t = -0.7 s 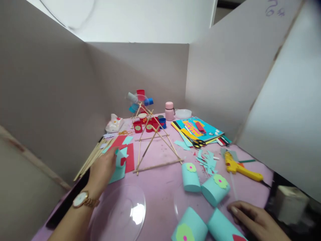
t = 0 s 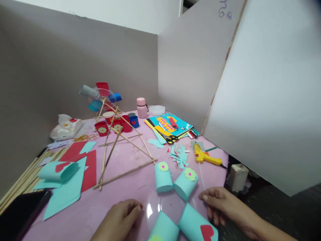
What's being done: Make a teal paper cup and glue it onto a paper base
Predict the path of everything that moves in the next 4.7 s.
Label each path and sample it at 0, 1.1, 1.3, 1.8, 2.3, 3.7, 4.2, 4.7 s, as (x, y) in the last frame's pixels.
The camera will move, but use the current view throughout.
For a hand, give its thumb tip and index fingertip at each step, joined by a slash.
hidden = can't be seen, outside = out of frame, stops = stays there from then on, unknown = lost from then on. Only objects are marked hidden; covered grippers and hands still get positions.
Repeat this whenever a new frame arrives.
clear plastic disc with teal paper cups: (177, 206) (180, 196) (182, 179) (180, 152) (175, 139) (170, 124) (170, 125) (170, 127)
teal paper cup with green flower: (164, 229) (173, 217) (175, 201) (176, 171) (176, 154) (173, 131) (172, 133) (173, 138)
black-handled scissors: (169, 139) (169, 139) (169, 139) hidden hidden (168, 140) (175, 161) (177, 171)
left hand: (142, 206)/(142, 219) (158, 192)/(151, 208) (160, 177)/(155, 189) (164, 156)/(164, 160) (164, 145)/(165, 147) (164, 126)/(164, 128) (164, 127)/(163, 129) (167, 136)/(165, 135)
right hand: (198, 197)/(203, 204) (201, 187)/(204, 190) (199, 172)/(203, 174) (187, 142)/(193, 146) (200, 126)/(200, 136) (170, 142)/(172, 142) (182, 165)/(181, 163) (183, 171)/(181, 167)

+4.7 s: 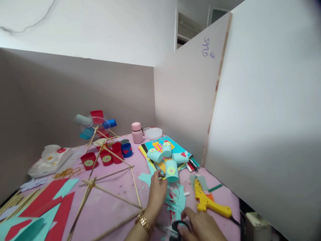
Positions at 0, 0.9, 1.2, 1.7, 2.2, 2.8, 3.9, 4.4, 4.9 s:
teal paper cup with green flower: (172, 171) (172, 173) (178, 166) (176, 173) (182, 167) (182, 176) (188, 166) (176, 172) (174, 172)
left hand: (164, 172)/(161, 169) (170, 178)/(168, 173) (170, 180)/(167, 174) (170, 181)/(168, 175) (168, 176)/(166, 172) (170, 171)/(171, 171) (175, 179)/(174, 172) (170, 184)/(169, 175) (171, 187)/(170, 177)
right hand: (184, 230)/(181, 220) (181, 178)/(183, 179) (182, 174)/(184, 179) (181, 177)/(184, 180) (184, 175)/(184, 182) (184, 183)/(186, 193) (190, 172)/(191, 182) (180, 176)/(182, 183) (178, 180)/(181, 184)

